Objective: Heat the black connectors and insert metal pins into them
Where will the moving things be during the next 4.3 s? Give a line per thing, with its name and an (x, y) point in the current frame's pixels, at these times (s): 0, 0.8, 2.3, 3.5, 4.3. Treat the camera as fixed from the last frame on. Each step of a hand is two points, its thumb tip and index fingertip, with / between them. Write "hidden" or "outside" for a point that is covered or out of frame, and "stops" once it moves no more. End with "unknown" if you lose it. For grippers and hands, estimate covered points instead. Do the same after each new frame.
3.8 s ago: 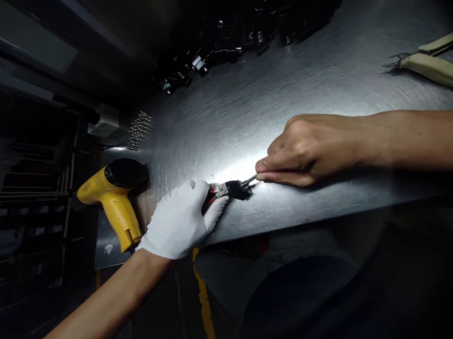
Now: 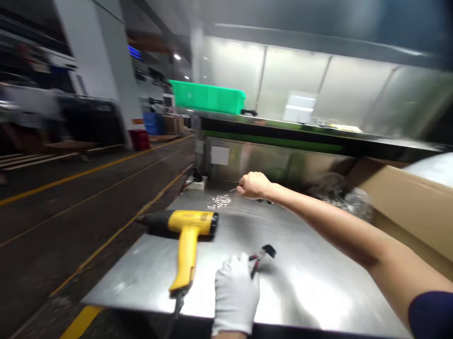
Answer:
red and black pliers: (257, 260) outside (317, 214) hidden (299, 262)
thin metal hex key: (236, 189) outside (358, 223) (384, 222) (394, 240)
left hand: (252, 271)/(249, 269) outside (321, 224)/(310, 216) (319, 215)/(312, 212) (300, 272)/(292, 256)
right hand: (245, 196)/(246, 189) (376, 249)/(369, 252) (336, 234)/(339, 231) (344, 230)/(346, 230) (333, 251)/(322, 240)

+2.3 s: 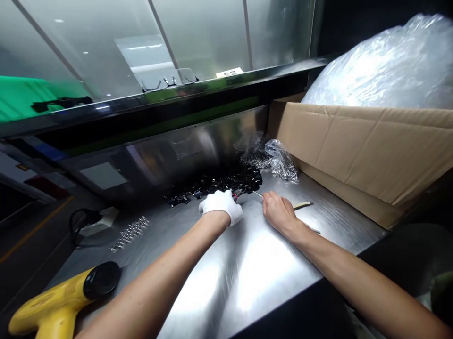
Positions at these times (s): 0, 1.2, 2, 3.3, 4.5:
red and black pliers: (234, 197) hidden (202, 283) (175, 322) outside
black connector: hidden hidden (210, 260) (188, 291) outside
thin metal hex key: (260, 195) (274, 187) (158, 316) outside (206, 281)
left hand: (238, 208)/(231, 201) (239, 195)/(235, 194) (200, 299)/(197, 278) outside/(166, 333) outside
right hand: (261, 205)/(265, 200) (264, 199)/(267, 197) (206, 273)/(207, 254) (169, 317)/(180, 299) (227, 261)/(236, 253)

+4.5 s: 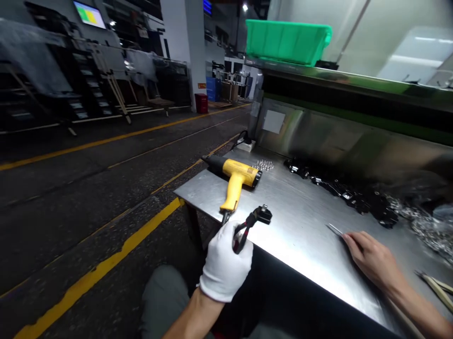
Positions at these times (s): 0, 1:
red and black pliers: (244, 230) (182, 226)
black connector: (263, 215) (189, 208)
thin metal hex key: (341, 234) (363, 255)
left hand: (243, 238)/(245, 230) (192, 225)/(197, 228)

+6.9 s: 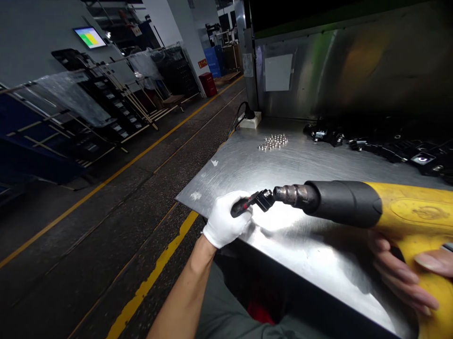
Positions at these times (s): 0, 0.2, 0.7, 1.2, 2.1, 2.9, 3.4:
black connector: (265, 200) (264, 199) (266, 198) (266, 198) (265, 198) (258, 193) (260, 195)
left hand: (248, 211)/(254, 205) (248, 212)/(254, 205) (252, 212)/(260, 203) (252, 212)/(261, 203) (253, 212)/(261, 204) (243, 203)/(236, 199) (244, 204)/(236, 200)
right hand: (416, 253)/(386, 251) (421, 260)/(385, 256) (422, 258)/(387, 250) (419, 258)/(386, 252) (423, 260)/(389, 252) (426, 265)/(384, 257) (421, 260)/(383, 254)

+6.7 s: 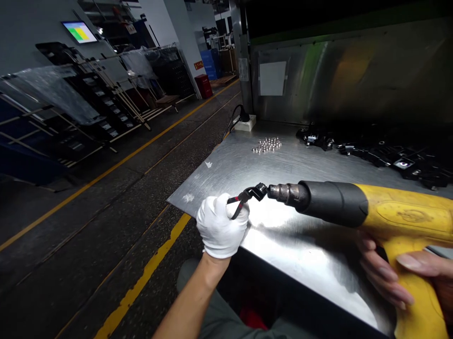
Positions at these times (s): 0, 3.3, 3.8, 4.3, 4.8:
red and black pliers: (241, 200) (183, 226) (276, 210) (299, 206) (299, 208)
black connector: (260, 191) (187, 206) (299, 204) (322, 213) (318, 218)
thin metal hex key: hidden outside outside outside (410, 230)
left hand: (240, 204)/(231, 201) (187, 228)/(187, 214) (281, 216)/(279, 199) (308, 219)/(302, 203) (306, 219)/(302, 206)

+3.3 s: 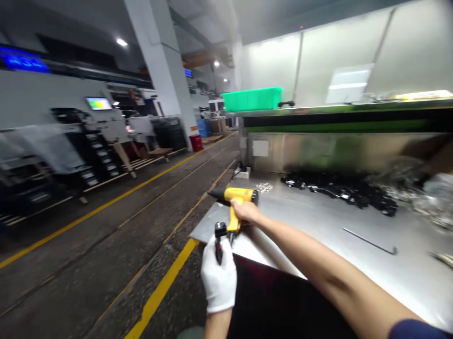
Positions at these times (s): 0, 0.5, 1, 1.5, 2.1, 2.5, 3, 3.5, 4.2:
red and black pliers: (219, 245) (281, 225) (294, 225) (294, 227) (295, 231) (297, 232) (299, 236) (303, 237) (307, 240)
black connector: (221, 229) (293, 219) (309, 229) (308, 233) (309, 240) (310, 240) (312, 240) (315, 240) (318, 240)
thin metal hex key: (369, 242) (376, 221) (361, 214) (347, 221) (341, 228) (341, 228) (342, 229) (346, 230) (350, 232)
left hand: (223, 244)/(219, 236) (285, 228)/(281, 218) (302, 233)/(296, 223) (301, 235)/(296, 226) (300, 240)/(297, 229) (301, 236)/(295, 231) (305, 240)/(293, 239) (310, 241)/(296, 242) (314, 244)/(299, 246)

